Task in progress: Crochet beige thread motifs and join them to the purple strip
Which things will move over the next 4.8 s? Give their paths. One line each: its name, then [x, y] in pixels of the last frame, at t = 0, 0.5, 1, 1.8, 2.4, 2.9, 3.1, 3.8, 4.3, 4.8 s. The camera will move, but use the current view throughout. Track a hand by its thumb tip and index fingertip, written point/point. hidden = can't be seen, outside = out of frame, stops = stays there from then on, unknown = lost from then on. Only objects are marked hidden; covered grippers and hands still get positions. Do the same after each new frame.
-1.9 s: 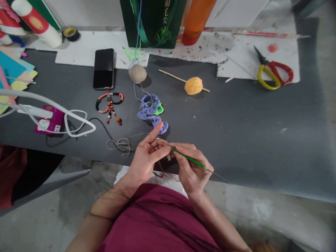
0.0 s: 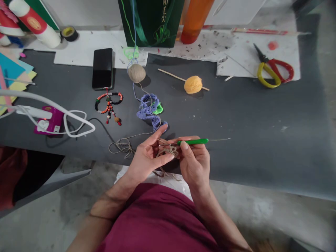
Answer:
green-handled crochet hook: [193, 142] [193, 142] [193, 142] [189, 164] [202, 142] [196, 157] [192, 170] [204, 145] [195, 157] [205, 154]
beige crochet motif: [173, 151] [173, 151] [173, 151] [169, 156] [165, 159] [168, 159] [168, 160] [162, 161] [166, 163] [164, 160]
left hand: [177, 156]/[168, 125] [176, 155]/[168, 126] [177, 155]/[168, 127] [173, 150]/[164, 124] [173, 153]/[172, 134] [171, 150]/[164, 125] [172, 152]/[162, 124] [170, 152]/[169, 135] [172, 151]/[166, 130] [169, 149]/[164, 128]
right hand: [180, 141]/[178, 140] [180, 141]/[177, 141] [180, 142]/[177, 141] [171, 153]/[172, 152] [189, 143]/[186, 144] [176, 153]/[175, 151] [170, 156]/[169, 154] [191, 146]/[188, 146] [174, 154]/[173, 151] [186, 151]/[184, 149]

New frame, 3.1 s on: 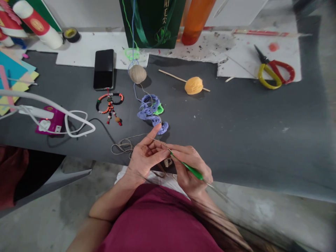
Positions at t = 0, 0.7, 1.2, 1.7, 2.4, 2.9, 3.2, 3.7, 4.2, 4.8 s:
green-handled crochet hook: [192, 170] [204, 146] [195, 157] [205, 155] [193, 159] [205, 153] [201, 143] [194, 144] [198, 148] [200, 141]
beige crochet motif: [168, 160] [163, 161] [166, 163] [164, 160] [163, 160] [161, 160] [158, 162] [168, 158] [173, 153] [177, 153]
left hand: [173, 152]/[163, 125] [170, 152]/[169, 135] [172, 151]/[166, 130] [169, 149]/[165, 129] [171, 149]/[167, 128] [170, 150]/[167, 129] [169, 152]/[171, 137] [175, 152]/[171, 131] [178, 155]/[150, 117] [177, 155]/[158, 119]
right hand: [170, 157]/[170, 155] [191, 146]/[188, 146] [175, 154]/[173, 151] [187, 151]/[184, 150] [174, 152]/[173, 150] [189, 151]/[185, 149] [192, 143]/[187, 145] [182, 144]/[181, 143] [181, 146]/[180, 145] [187, 139]/[185, 140]

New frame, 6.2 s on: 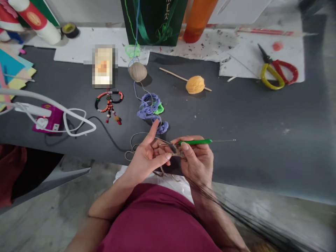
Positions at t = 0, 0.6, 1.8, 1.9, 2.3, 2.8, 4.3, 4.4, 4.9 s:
green-handled crochet hook: [196, 142] [194, 142] [196, 144] [197, 143] [199, 141] [202, 141] [206, 138] stops
left hand: [174, 155]/[156, 119] [171, 155]/[160, 121] [171, 154]/[161, 121] [170, 152]/[161, 122] [170, 152]/[164, 123] [170, 155]/[162, 123] [171, 155]/[169, 126] stops
right hand: [181, 143]/[183, 140] [181, 144]/[181, 142] [181, 144]/[183, 142] [184, 144]/[184, 143] [186, 144]/[184, 143] [188, 144]/[184, 144] [194, 141]/[191, 143] stops

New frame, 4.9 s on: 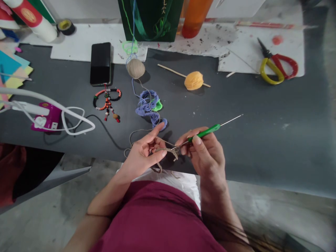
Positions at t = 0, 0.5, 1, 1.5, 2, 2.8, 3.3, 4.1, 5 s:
green-handled crochet hook: [204, 133] [204, 135] [203, 139] [206, 146] [206, 147] [202, 153] [184, 165] [191, 161] [204, 149]
beige crochet motif: [173, 151] [173, 152] [173, 153] [173, 152] [173, 153] [173, 153] [165, 150] [166, 150] [168, 149]
left hand: [170, 152]/[168, 123] [169, 152]/[167, 124] [169, 153]/[166, 124] [167, 154]/[165, 125] [167, 152]/[166, 127] [167, 149]/[163, 124] [164, 146]/[159, 121] [164, 146]/[152, 117] [165, 147]/[159, 119]
right hand: [193, 135]/[189, 139] [189, 137]/[186, 140] [187, 143]/[183, 144] [184, 148]/[180, 147] [183, 150]/[182, 149] [180, 152]/[175, 149] [173, 153]/[163, 154] [174, 153]/[172, 149] [184, 146]/[180, 146]

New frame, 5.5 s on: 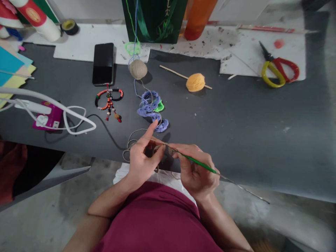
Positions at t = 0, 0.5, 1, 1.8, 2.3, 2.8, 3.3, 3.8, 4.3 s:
green-handled crochet hook: [200, 164] [193, 167] [190, 165] [193, 147] [192, 157] [206, 147] [192, 147] [188, 161] [206, 148]
beige crochet motif: [170, 150] [168, 152] [165, 154] [167, 152] [168, 154] [166, 152] [168, 152] [167, 158] [165, 160]
left hand: [164, 146]/[158, 120] [162, 146]/[162, 126] [170, 149]/[163, 123] [172, 151]/[169, 127] [172, 149]/[169, 128] [169, 150]/[169, 131] [173, 152]/[171, 130] [172, 150]/[167, 124] [169, 150]/[170, 130]
right hand: [180, 153]/[175, 152] [176, 153]/[172, 150] [174, 154]/[171, 152] [180, 146]/[178, 145] [176, 151]/[177, 149] [192, 145]/[188, 147] [179, 147]/[177, 146] [171, 152]/[171, 151] [191, 147]/[187, 146]

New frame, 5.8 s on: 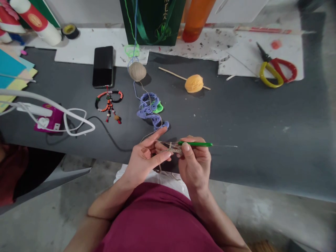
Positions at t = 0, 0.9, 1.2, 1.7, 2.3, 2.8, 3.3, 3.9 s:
green-handled crochet hook: [196, 144] [194, 146] [186, 142] [177, 136] [178, 139] [180, 142] [186, 144] [183, 145]
beige crochet motif: [175, 149] [173, 151] [169, 154] [163, 151] [165, 152] [166, 153] [168, 156] [168, 155]
left hand: [174, 154]/[169, 128] [167, 142]/[164, 120] [166, 141]/[160, 115] [155, 139]/[148, 116] [156, 139]/[150, 117] [156, 139]/[151, 118] [164, 145]/[160, 119] [164, 145]/[157, 119]
right hand: [183, 143]/[181, 143] [178, 146]/[178, 144] [175, 144]/[171, 138] [173, 144]/[166, 138] [181, 141]/[167, 139] [168, 148]/[167, 140] [171, 145]/[169, 142] [168, 149]/[166, 143]

